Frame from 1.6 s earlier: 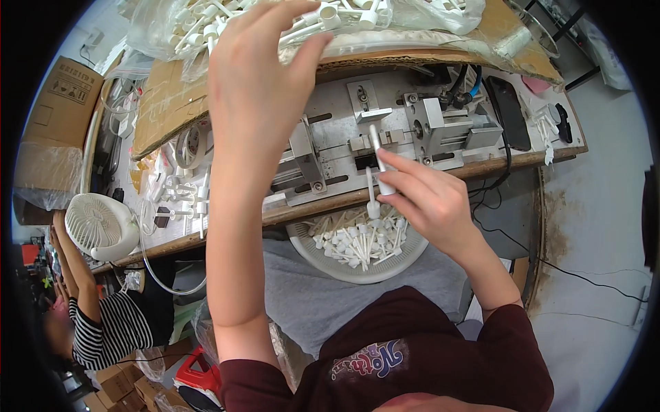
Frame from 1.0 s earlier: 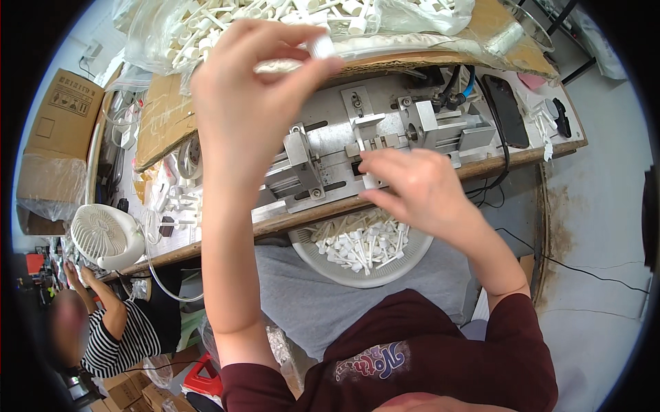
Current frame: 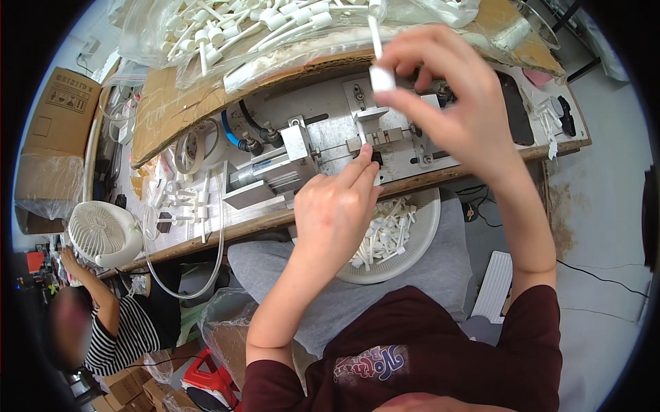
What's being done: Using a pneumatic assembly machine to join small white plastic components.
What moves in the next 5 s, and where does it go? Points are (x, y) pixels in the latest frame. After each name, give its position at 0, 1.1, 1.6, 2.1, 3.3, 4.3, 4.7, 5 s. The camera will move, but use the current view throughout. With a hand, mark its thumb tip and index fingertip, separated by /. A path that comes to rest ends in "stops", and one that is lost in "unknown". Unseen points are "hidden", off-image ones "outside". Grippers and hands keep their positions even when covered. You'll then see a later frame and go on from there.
white plastic stem with cap: (379, 62) (367, 157) hidden hidden hidden hidden hidden hidden
white plastic stem with cap: hidden (327, 82) (363, 146) (368, 162) hidden hidden hidden hidden
white plastic stem with cap: hidden hidden hidden (394, 102) (555, 138) hidden hidden hidden
white plastic stem with cap: hidden hidden hidden hidden (352, 150) (365, 143) (365, 148) (361, 190)
white plastic stem with cap: hidden hidden hidden hidden hidden hidden (314, 23) (345, 51)
left hand: (375, 188)/(373, 165) (338, 110)/(333, 80) (374, 189)/(372, 169) (362, 150)/(355, 124) (353, 186)/(358, 159) (373, 189)/(373, 169) (374, 183)/(369, 159) (304, 42)/(297, 18)
right hand: (389, 95)/(386, 67) (375, 154)/(378, 133) (320, 27)/(346, 15) (393, 132)/(394, 104) (543, 135)/(552, 128) (385, 11)/outside (296, 35)/(310, 16) (351, 86)/(346, 61)

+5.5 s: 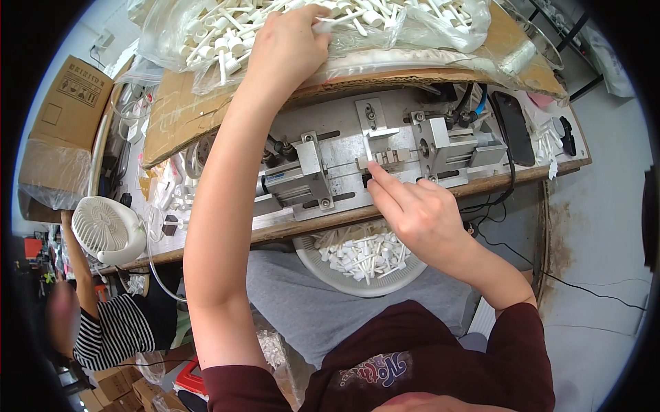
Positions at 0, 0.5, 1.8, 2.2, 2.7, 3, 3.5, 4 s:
white plastic stem with cap: (328, 23) (339, 49) (374, 160) (368, 231) hidden hidden hidden hidden
white plastic stem with cap: hidden hidden (388, 23) (383, 183) (377, 164) (381, 181) hidden hidden
white plastic stem with cap: hidden hidden hidden hidden hidden (349, 83) (374, 163) (383, 178)
left hand: (324, 33)/(324, 17) (351, 71)/(337, 49) (383, 204)/(381, 187) (356, 27)/(337, 15) (338, 14)/(338, 1) (363, 119)/(368, 85) (373, 204)/(378, 185) (366, 151)/(365, 130)
right hand: (392, 209)/(382, 188) (393, 209)/(388, 192) (391, 42)/(389, 24) (396, 212)/(391, 194) (391, 207)/(391, 195) (396, 122)/(403, 101) (384, 42)/(399, 40) (380, 28)/(406, 34)

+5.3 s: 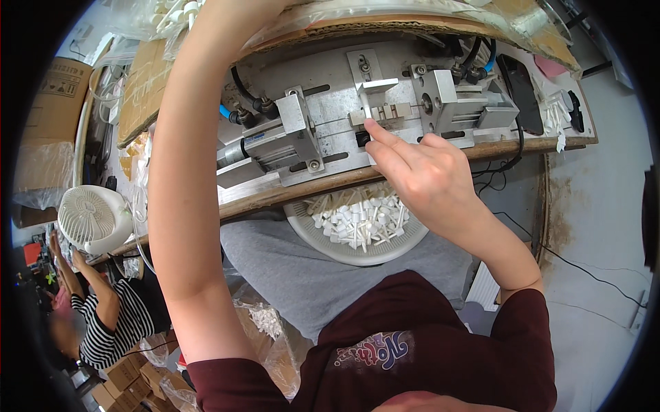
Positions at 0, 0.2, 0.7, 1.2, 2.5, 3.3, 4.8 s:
white plastic stem with cap: hidden hidden (369, 99) (372, 131) hidden hidden hidden
left hand: outside outside (374, 150)/(382, 119) (375, 171)/(378, 149) outside (367, 170)/(372, 140) outside
right hand: (390, 165)/(383, 149) (387, 169)/(382, 151) outside outside (396, 177)/(390, 160) outside (388, 167)/(382, 151)

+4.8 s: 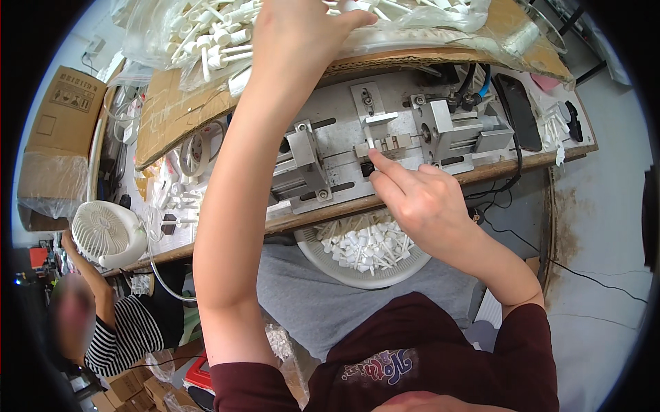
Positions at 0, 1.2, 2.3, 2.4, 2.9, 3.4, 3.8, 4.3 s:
white plastic stem with cap: hidden (387, 97) (374, 163) (377, 180) (393, 165) (371, 149) (373, 165) hidden
white plastic stem with cap: hidden hidden (310, 16) (294, 8) (322, 177) (332, 175) (358, 170) (372, 150)
left hand: (364, 19)/(347, 4) (380, 194)/(377, 172) (294, 24)/(299, 3) (292, 25)/(293, 3) (335, 192)/(335, 155) (345, 221)/(320, 158) (363, 207)/(365, 178) (378, 195)/(380, 174)
right hand: (390, 196)/(384, 181) (398, 134)/(395, 105) (385, 201)/(387, 184) (385, 196)/(388, 169) (391, 204)/(392, 180) (391, 196)/(386, 181) (351, 36)/(350, 16) (359, 38)/(352, 27)

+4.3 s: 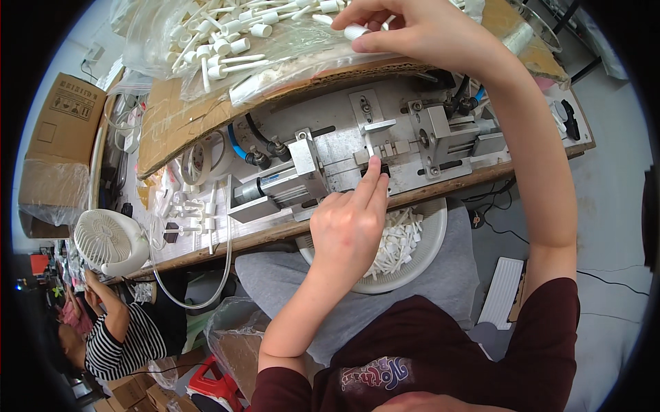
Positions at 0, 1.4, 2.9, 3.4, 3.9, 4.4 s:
white plastic stem with cap: hidden (348, 85) (373, 157) (373, 162) hidden hidden
white plastic stem with cap: hidden hidden hidden (382, 103) (373, 162) (374, 163)
white plastic stem with cap: hidden hidden hidden (391, 48) (433, 105) (420, 158)
left hand: (380, 201)/(381, 179) (356, 100)/(366, 97) (378, 202)/(379, 183) (379, 190)/(359, 141) (381, 204)/(383, 183) (378, 195)/(372, 174)
right hand: (359, 47)/(351, 35) (389, 182)/(392, 149) (375, 25)/(387, 8) (397, 106)/(382, 84) (423, 146)/(421, 108) (422, 194)/(423, 171)

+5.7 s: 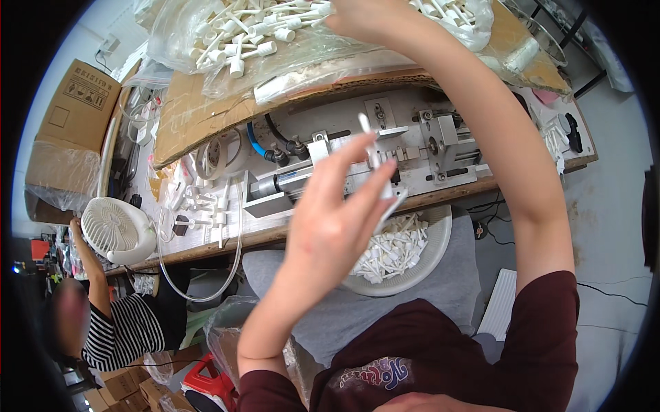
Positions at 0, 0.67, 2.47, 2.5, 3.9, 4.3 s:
white plastic stem with cap: hidden hidden hidden hidden (390, 177) (385, 159)
left hand: (383, 196)/(393, 161) (393, 203)/(392, 183) (414, 215)/(413, 190) (415, 216)/(415, 191) (388, 210)/(394, 192) (388, 203)/(391, 185)
right hand: (332, 13)/(322, 1) (370, 7)/(362, 4) (429, 191)/(423, 162) (425, 195)/(416, 168) (374, 33)/(370, 22) (358, 37)/(360, 32)

